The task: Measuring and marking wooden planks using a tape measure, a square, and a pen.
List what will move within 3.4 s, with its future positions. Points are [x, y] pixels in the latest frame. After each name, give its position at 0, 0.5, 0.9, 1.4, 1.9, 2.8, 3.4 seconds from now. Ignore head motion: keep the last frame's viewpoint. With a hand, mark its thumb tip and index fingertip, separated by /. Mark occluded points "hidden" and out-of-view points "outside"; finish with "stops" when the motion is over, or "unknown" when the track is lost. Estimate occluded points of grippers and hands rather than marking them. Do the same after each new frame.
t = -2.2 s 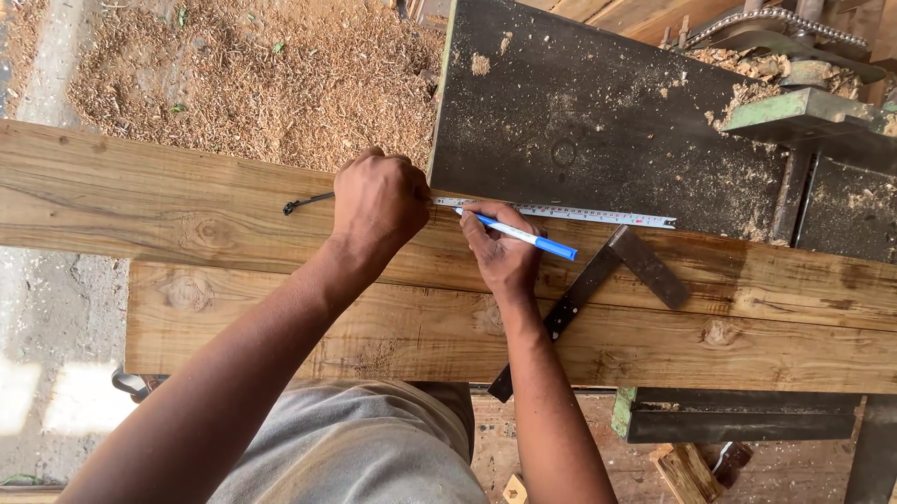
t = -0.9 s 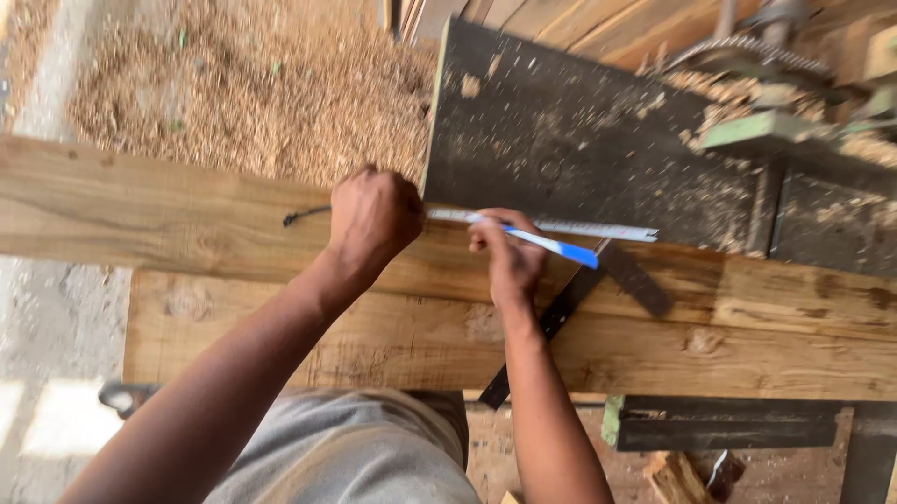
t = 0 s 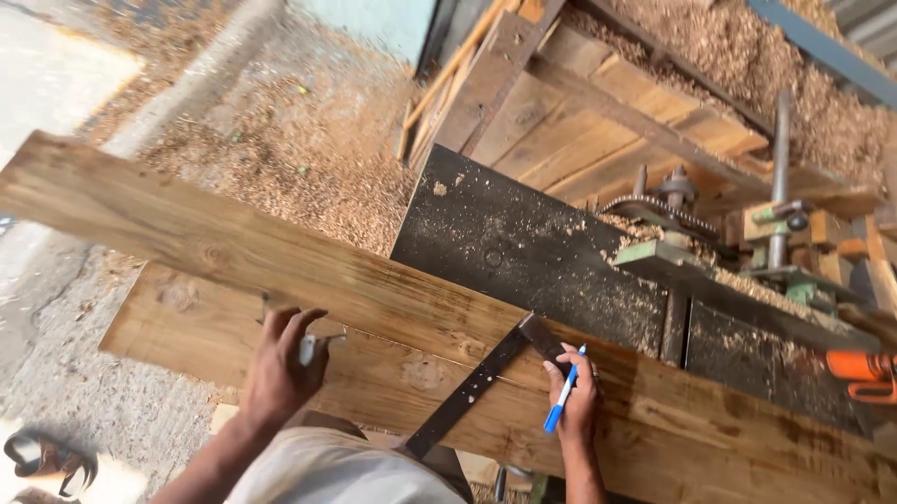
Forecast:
white tape measure: [307, 350] [341, 378] [331, 395] stops
blue and white pen: [565, 391] [546, 348] [499, 328] [534, 326] [536, 321] [419, 288] [415, 289]
dark metal try square: [500, 356] [473, 350] [437, 300] [411, 335] [409, 331] [424, 342] [427, 341]
left hand: [324, 343]/[321, 311] [364, 374]/[348, 339] [465, 353]/[456, 317] [497, 310]/[462, 304] [493, 298]/[460, 297] [482, 295]/[477, 281] [471, 297]/[470, 291]
right hand: [548, 364]/[563, 359] [524, 331]/[536, 323] [480, 315]/[482, 298] [497, 322]/[511, 310] [501, 312]/[512, 306] [395, 310]/[399, 308] [393, 310]/[399, 311]

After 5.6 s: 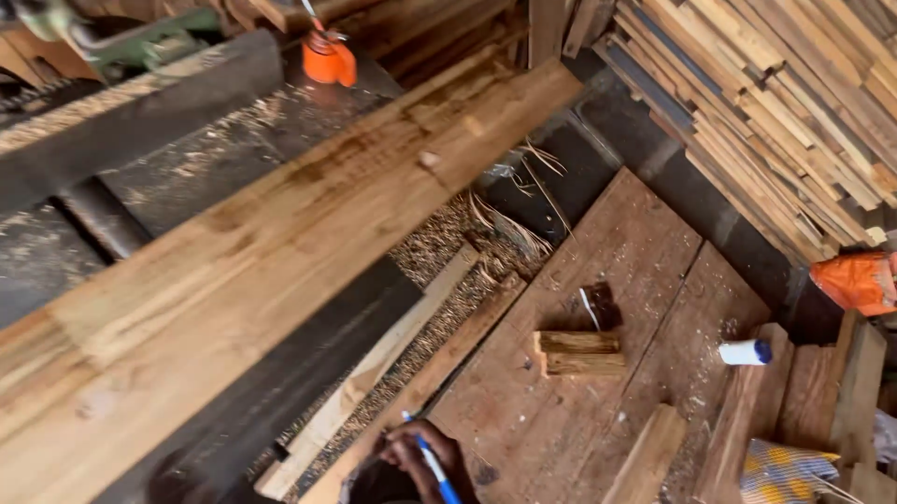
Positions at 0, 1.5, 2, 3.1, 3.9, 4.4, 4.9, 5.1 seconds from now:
white tape measure: hidden [392, 246] [408, 206] [407, 190] [411, 196] [410, 189] stops
blue and white pen: [432, 462] [418, 164] [427, 160] [433, 166] [430, 149] stops
left hand: [224, 482]/[207, 444] [409, 221]/[382, 213] [419, 164]/[392, 168] [420, 160]/[401, 162] [424, 165]/[399, 168] [424, 159]/[401, 159] [417, 163]/[394, 161] [419, 154]/[396, 149]
right hand: [399, 445]/[393, 442] [403, 178]/[393, 172] [417, 175]/[407, 170] [416, 182]/[415, 169] [421, 167]/[415, 156] [421, 161]/[415, 150] [412, 165]/[407, 156] [419, 161]/[414, 150]

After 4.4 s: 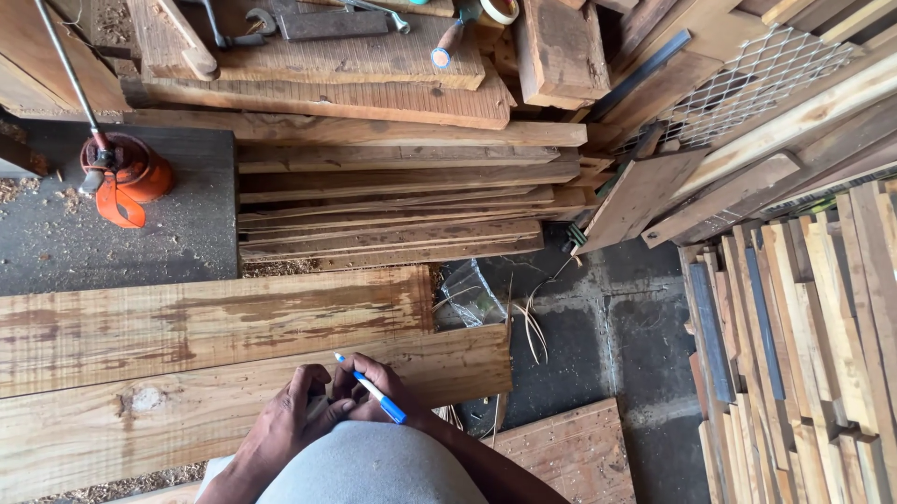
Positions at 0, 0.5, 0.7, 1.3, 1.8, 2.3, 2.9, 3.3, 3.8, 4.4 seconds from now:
white tape measure: [317, 409] [305, 407] [310, 404] [379, 348] [390, 343] [389, 339] [400, 334] [402, 332] [400, 330] [393, 332]
blue and white pen: [371, 389] [358, 386] [372, 381] [570, 336] [577, 328] [575, 325] [572, 320] [573, 321] [569, 318] [584, 321]
left hand: [346, 408]/[323, 377] [334, 406]/[311, 373] [340, 404]/[317, 372] [391, 350]/[394, 340] [404, 339]/[402, 336] [404, 337]/[399, 333] [406, 326]/[406, 328] stops
right hand: [337, 414]/[342, 390] [322, 410]/[328, 388] [343, 398]/[347, 378] [532, 322]/[547, 319] [540, 316]/[554, 313] [537, 313]/[551, 308] [538, 308]/[550, 304] [539, 308]/[552, 302] [536, 306]/[549, 298] [566, 298]/[563, 286]

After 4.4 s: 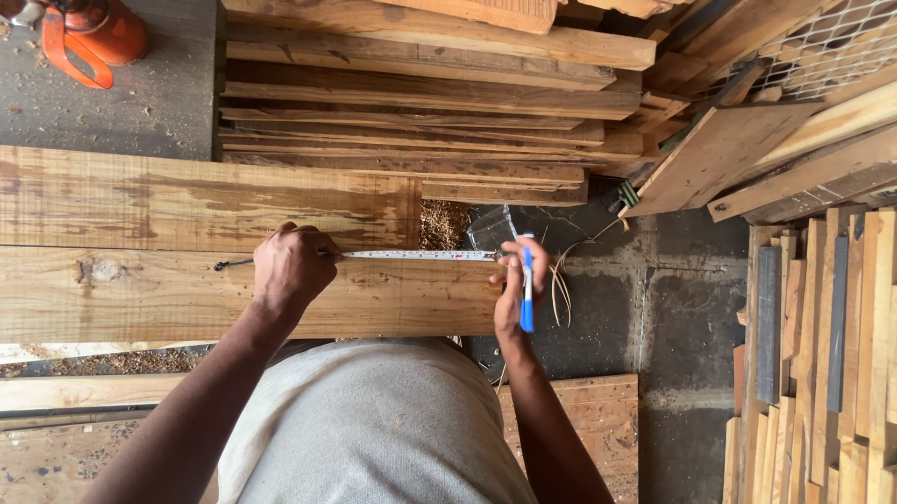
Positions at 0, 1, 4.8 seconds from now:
white tape measure: [325, 255] [323, 250] outside
blue and white pen: [527, 286] [467, 276] outside
left hand: [334, 249]/[334, 251] [333, 244]/[330, 247] outside
right hand: [513, 257]/[515, 243] [432, 265]/[432, 261] outside

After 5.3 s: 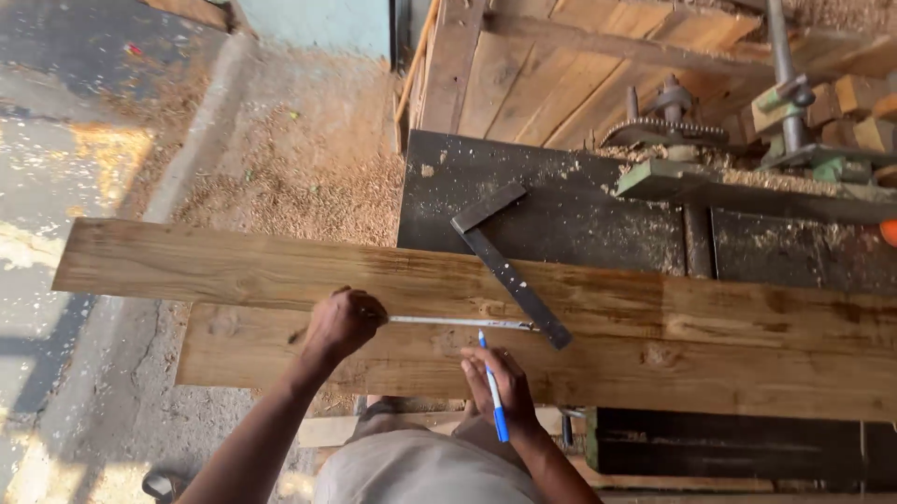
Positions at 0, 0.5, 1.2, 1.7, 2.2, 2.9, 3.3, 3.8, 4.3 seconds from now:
blue and white pen: [493, 388] [472, 373] [457, 344] [448, 335] [448, 336] [449, 336] [450, 335] [525, 353] [538, 320]
dark metal try square: [492, 259] [492, 259] [492, 259] [492, 259] [492, 259] [492, 259] [492, 259] [499, 253] [504, 243]
left hand: [379, 315]/[383, 317] [374, 304]/[380, 310] [372, 298]/[377, 305] [374, 297]/[378, 304] [374, 300]/[379, 302] [375, 297]/[379, 301] [376, 298]/[379, 301] [371, 319]/[369, 321] [377, 438]/[375, 433]
right hand: [465, 367]/[463, 352] [453, 337]/[447, 327] [422, 327]/[421, 323] [411, 322]/[414, 320] [413, 319]/[417, 317] [415, 318]/[417, 316] [414, 319]/[416, 318] [517, 302]/[516, 292] [515, 295]/[534, 299]

